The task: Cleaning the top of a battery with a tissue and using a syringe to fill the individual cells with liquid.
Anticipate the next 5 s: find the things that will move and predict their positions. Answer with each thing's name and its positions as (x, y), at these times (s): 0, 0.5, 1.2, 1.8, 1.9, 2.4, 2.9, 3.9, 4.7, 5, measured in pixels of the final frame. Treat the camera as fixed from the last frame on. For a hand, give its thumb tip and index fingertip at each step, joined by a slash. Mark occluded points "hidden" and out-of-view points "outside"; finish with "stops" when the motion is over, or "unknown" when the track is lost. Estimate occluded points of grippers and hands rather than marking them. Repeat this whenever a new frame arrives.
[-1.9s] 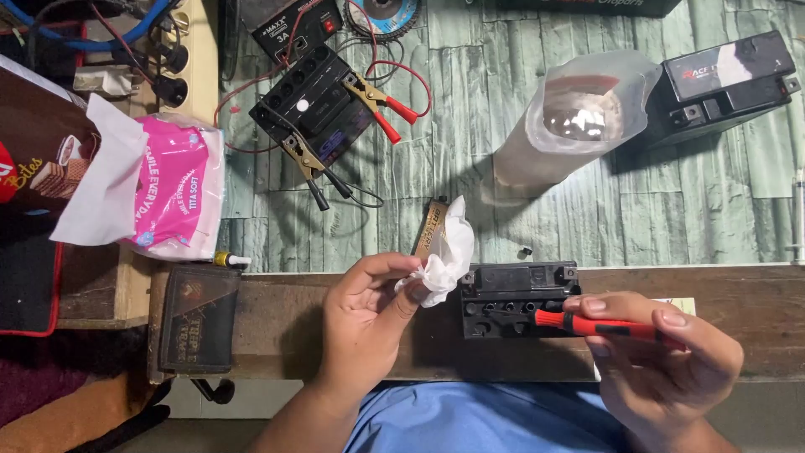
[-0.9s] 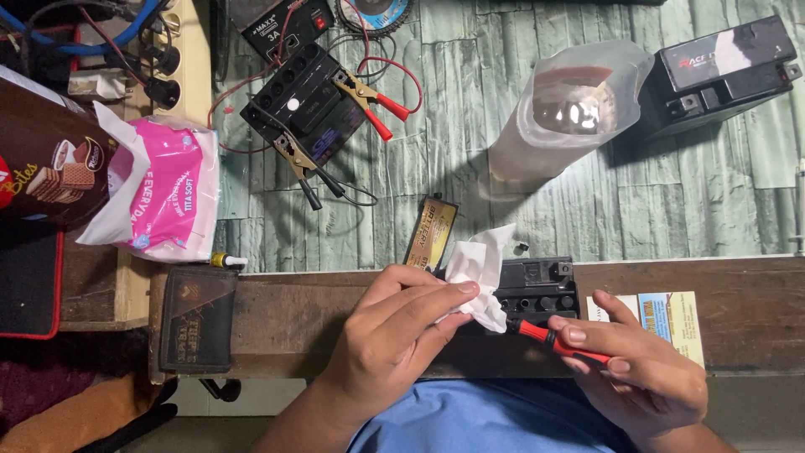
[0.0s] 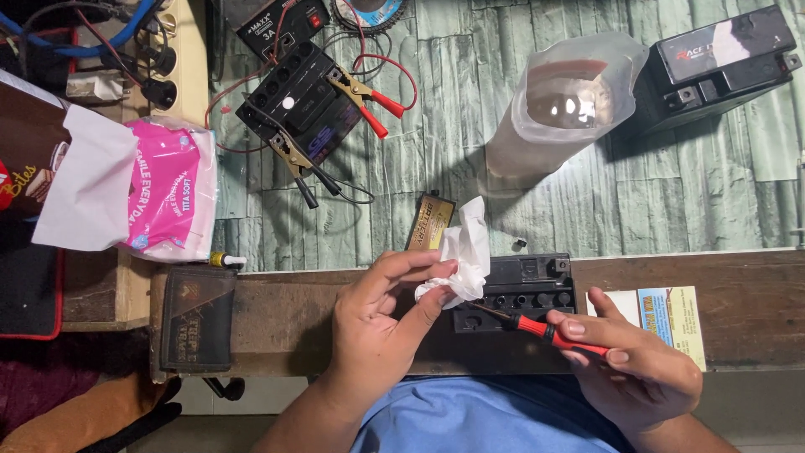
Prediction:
crumpled white tissue: (463, 258) (459, 256) (452, 268) (450, 262) (451, 260) (431, 234) (400, 220) (415, 238) stops
red and black screwdriver: (551, 333) (552, 335) (548, 335) (538, 322) (535, 318) (514, 280) (515, 249) (548, 286) (551, 265) (556, 259)
left hand: (447, 292)/(438, 260) (444, 291)/(432, 259) (439, 303)/(430, 274) (431, 291)/(418, 256) (428, 286)/(416, 255) (408, 255)/(406, 231) (391, 242)/(384, 224) (404, 265)/(404, 244) stops
right hand: (569, 349)/(616, 361) (576, 352)/(615, 358) (565, 353)/(609, 361) (558, 343)/(606, 358) (555, 335)/(604, 351) (548, 299)/(577, 305) (540, 272)/(568, 265) (565, 303)/(613, 277) (567, 276)/(601, 235) (570, 268)/(611, 235)

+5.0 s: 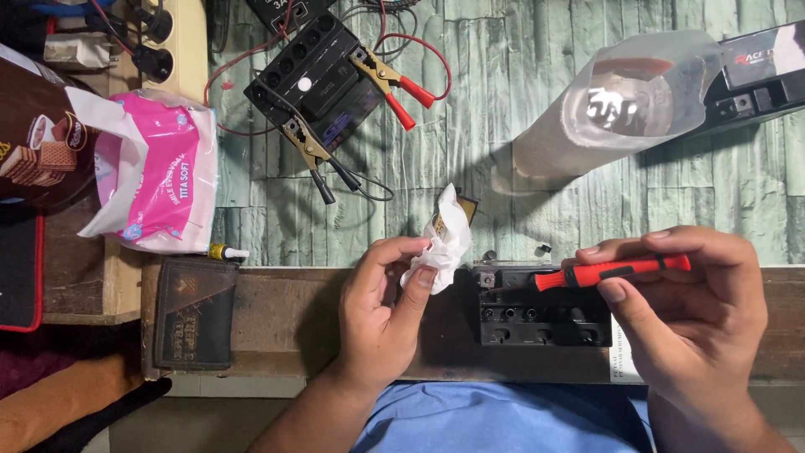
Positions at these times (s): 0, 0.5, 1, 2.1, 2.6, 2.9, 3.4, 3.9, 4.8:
red and black screwdriver: (594, 273) (561, 319) (577, 330) (558, 329) (572, 343) (581, 349) (562, 366) (512, 371) (502, 377)
right hand: (608, 284)/(659, 253) (595, 347)/(624, 320) (589, 367)/(649, 357) (590, 366)/(615, 343) (608, 379)/(644, 387) (613, 382)/(640, 386) (647, 430)/(570, 365) (540, 424)/(524, 372) (483, 435)/(506, 394)

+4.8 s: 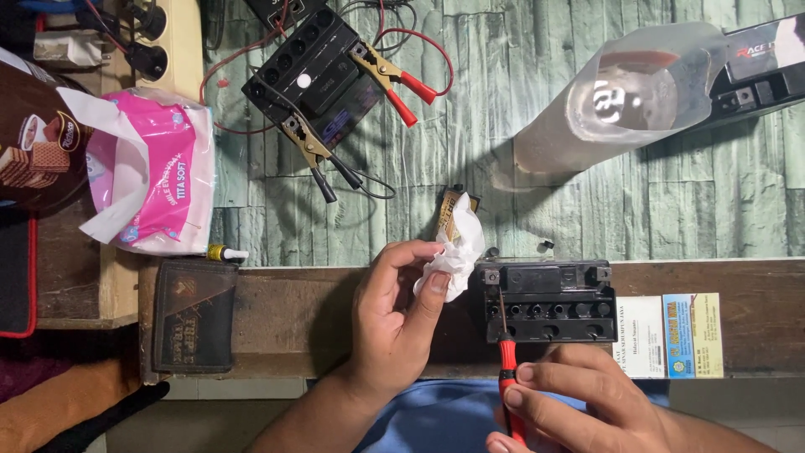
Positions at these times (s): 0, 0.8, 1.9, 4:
crumpled white tissue: (455, 249) (455, 249) (458, 251) (440, 273)
red and black screwdriver: (508, 375) (512, 370) (502, 369) (787, 337)
left hand: (440, 275)/(439, 253) (439, 275)/(438, 253) (441, 278)/(440, 253) (393, 270)/(431, 255)
right hand: (490, 433)/(513, 392) (503, 421)/(518, 378) (489, 422)/(486, 426) (744, 337)/(712, 289)

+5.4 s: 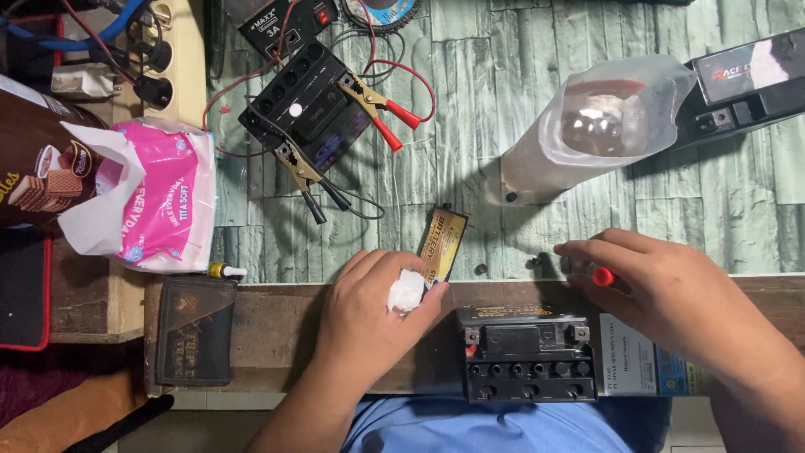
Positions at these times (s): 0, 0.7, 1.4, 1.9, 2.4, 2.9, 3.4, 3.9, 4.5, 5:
crumpled white tissue: (406, 291) (395, 287) (366, 316) (415, 342) (463, 349) (536, 350) (535, 352) (536, 352) (523, 346) (508, 344)
red and black screwdriver: (591, 272) (548, 260) (723, 353) (664, 322) (722, 375) (681, 384) (682, 387) (680, 375) (669, 377) (656, 384)
gold-labelled battery cover strip: (441, 247) (428, 251) (405, 254) stops
small black rubber cap: (538, 260) (520, 247) (526, 237) stops
left hand: (443, 290)/(423, 275) (412, 287)/(399, 258) (398, 308)/(376, 272) (409, 385)/(416, 327) (458, 406)/(458, 371) (529, 412)/(545, 391) (531, 408)/(544, 387) (528, 403)/(544, 384) (514, 402)/(525, 375) (500, 409)/(509, 370)
right hand: (587, 288)/(565, 255) (538, 261)/(534, 243) (770, 382)/(713, 324) (679, 365)/(684, 358) (780, 387)/(763, 364) (697, 395)/(803, 399) (707, 394)/outside (707, 385)/(782, 390) (705, 389)/(776, 395) (688, 398)/(772, 411)

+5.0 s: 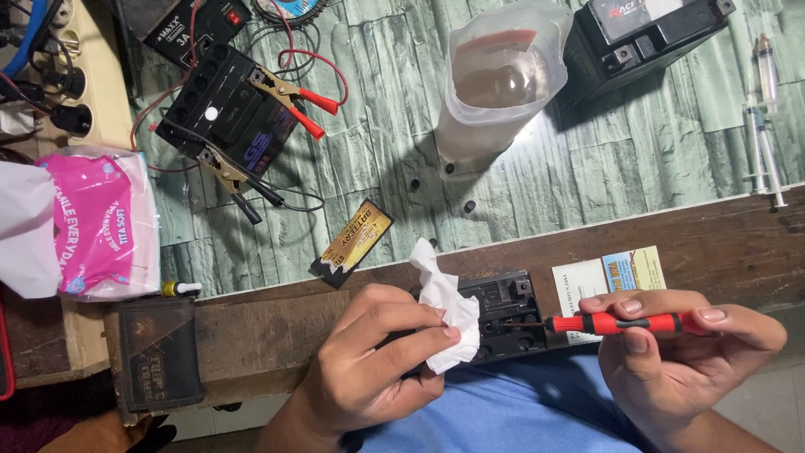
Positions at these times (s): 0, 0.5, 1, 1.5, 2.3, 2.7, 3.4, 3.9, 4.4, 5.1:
crumpled white tissue: (447, 308) (443, 306) (427, 291) (439, 211) (417, 210) (496, 289) (488, 291) (486, 286) stops
red and black screwdriver: (604, 323) (599, 306) (597, 285) (563, 196) (670, 232) (663, 321) (634, 321) (655, 310) (649, 301) (648, 307)
small black rubber cap: (499, 326) (499, 326) (503, 315) (466, 221) (494, 240) stops
left hand: (444, 371)/(452, 334) (442, 360)/(447, 327) (419, 333)/(421, 299) (419, 224)/(427, 206) (401, 248)/(398, 220) (465, 334)/(475, 313) (464, 331)/(469, 311) (462, 326)/(468, 307) stops
right hand: (633, 331)/(707, 328) (630, 305)/(681, 292) (631, 281)/(675, 256) (596, 188)/(638, 172) (704, 223)/(713, 205) (677, 326)/(677, 306) (653, 330)/(713, 315) (688, 320)/(763, 308) (685, 307)/(756, 289) (675, 312)/(753, 298)

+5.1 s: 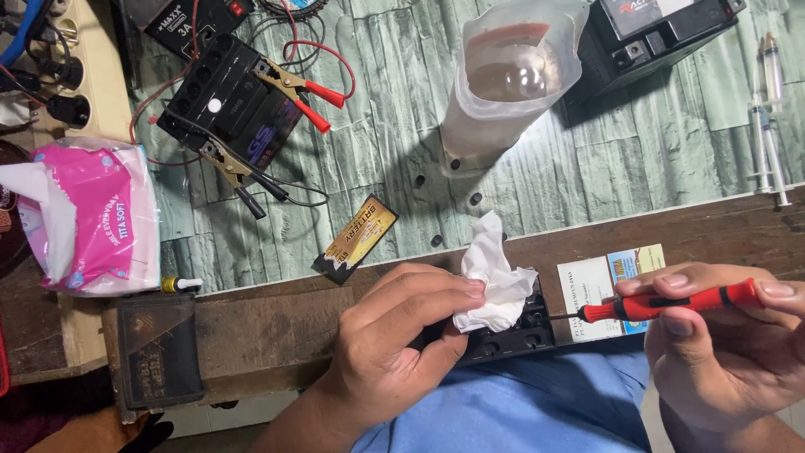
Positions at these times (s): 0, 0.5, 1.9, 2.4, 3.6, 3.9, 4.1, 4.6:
crumpled white tissue: (494, 279) (491, 278) (489, 277) (487, 277) (423, 216) (415, 210) (392, 213) (356, 237)
red and black screwdriver: (654, 305) (655, 303) (627, 299) (617, 285) (565, 194) (574, 198) (594, 196) (609, 184)
small black rubber cap: (537, 317) (537, 317) (537, 317) (530, 316) (481, 219) stops
left hand: (469, 321)/(475, 299) (466, 318)/(470, 296) (464, 320)/(467, 295) (460, 316)/(466, 293) (409, 249)/(406, 223) (403, 243)/(392, 216) (384, 245)/(363, 218) (340, 271)/(318, 248)
right hand: (681, 310)/(761, 296) (691, 306)/(764, 287) (662, 301)/(734, 288) (652, 277)/(708, 261) (590, 185)/(640, 177) (599, 191)/(656, 188) (625, 183)/(678, 183) (635, 188)/(688, 164)

